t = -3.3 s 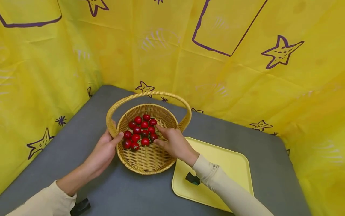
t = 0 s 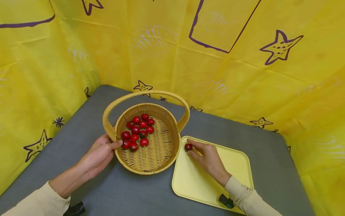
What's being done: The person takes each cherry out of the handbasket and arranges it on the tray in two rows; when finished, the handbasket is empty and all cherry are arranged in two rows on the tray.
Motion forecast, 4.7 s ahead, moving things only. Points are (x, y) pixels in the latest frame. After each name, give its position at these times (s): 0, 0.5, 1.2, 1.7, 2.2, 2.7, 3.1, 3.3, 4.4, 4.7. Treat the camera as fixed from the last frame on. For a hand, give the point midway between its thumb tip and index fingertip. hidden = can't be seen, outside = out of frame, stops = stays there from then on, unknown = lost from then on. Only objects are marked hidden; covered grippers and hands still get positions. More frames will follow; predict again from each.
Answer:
bright red cherry: (144, 142) (144, 142) (144, 142) (144, 142) (144, 145) (143, 142) (166, 137) (190, 136) (199, 147) (199, 149)
right hand: (186, 148) (181, 138) (142, 141) (142, 141) (141, 144) (141, 143) (166, 138) (188, 139) (198, 149) (197, 149)

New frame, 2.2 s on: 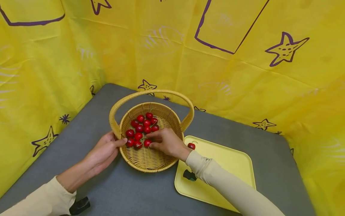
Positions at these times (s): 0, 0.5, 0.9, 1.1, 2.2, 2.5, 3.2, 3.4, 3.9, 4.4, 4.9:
bright red cherry: (148, 143) (147, 140) (171, 136) (194, 136) (202, 147) stops
right hand: (145, 142) (145, 141) (170, 137) (192, 138) (201, 149) (200, 149) (170, 137) (148, 141) (138, 146) (135, 147) (137, 147)

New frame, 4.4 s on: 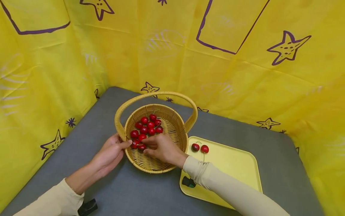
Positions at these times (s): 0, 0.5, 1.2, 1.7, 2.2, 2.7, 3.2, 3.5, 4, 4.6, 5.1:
dark red cherry: (142, 147) (145, 147) (211, 142) (214, 152) stops
bright red cherry: (142, 137) (142, 137) (142, 137) (142, 137) (142, 137) (142, 137) (142, 137) (142, 137) (142, 137) (142, 141) (150, 141)
right hand: (139, 149) (142, 149) (209, 146) (214, 154) (212, 155) (216, 150) (170, 140) (146, 138) (140, 138) (138, 142) (147, 142)

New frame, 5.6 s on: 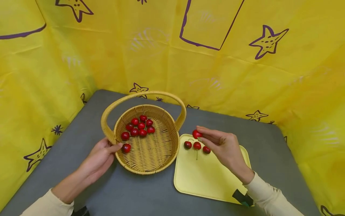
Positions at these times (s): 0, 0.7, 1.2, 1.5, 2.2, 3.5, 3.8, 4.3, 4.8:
bright red cherry: (197, 134) (218, 148) (216, 150) stops
right hand: (196, 137) (218, 149) (216, 151) (216, 152) (218, 152) (129, 147) (128, 149) (124, 148) (122, 151)

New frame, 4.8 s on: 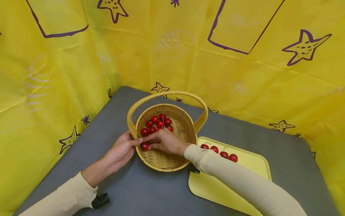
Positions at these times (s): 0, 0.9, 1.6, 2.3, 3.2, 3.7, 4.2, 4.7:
dark red cherry: (145, 146) (200, 141) (251, 154) (244, 160) stops
right hand: (142, 146) (201, 142) (251, 157) (245, 161) (244, 162) (240, 152) (197, 139) (165, 129)

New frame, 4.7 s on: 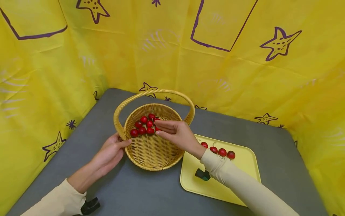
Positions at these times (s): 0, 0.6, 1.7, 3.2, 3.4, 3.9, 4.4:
dark red cherry: (150, 131) (150, 131) (150, 132) (241, 145) (244, 150) (240, 156) (237, 156)
right hand: (154, 129) (147, 129) (147, 133) (243, 148) (246, 153) (241, 158) (238, 158)

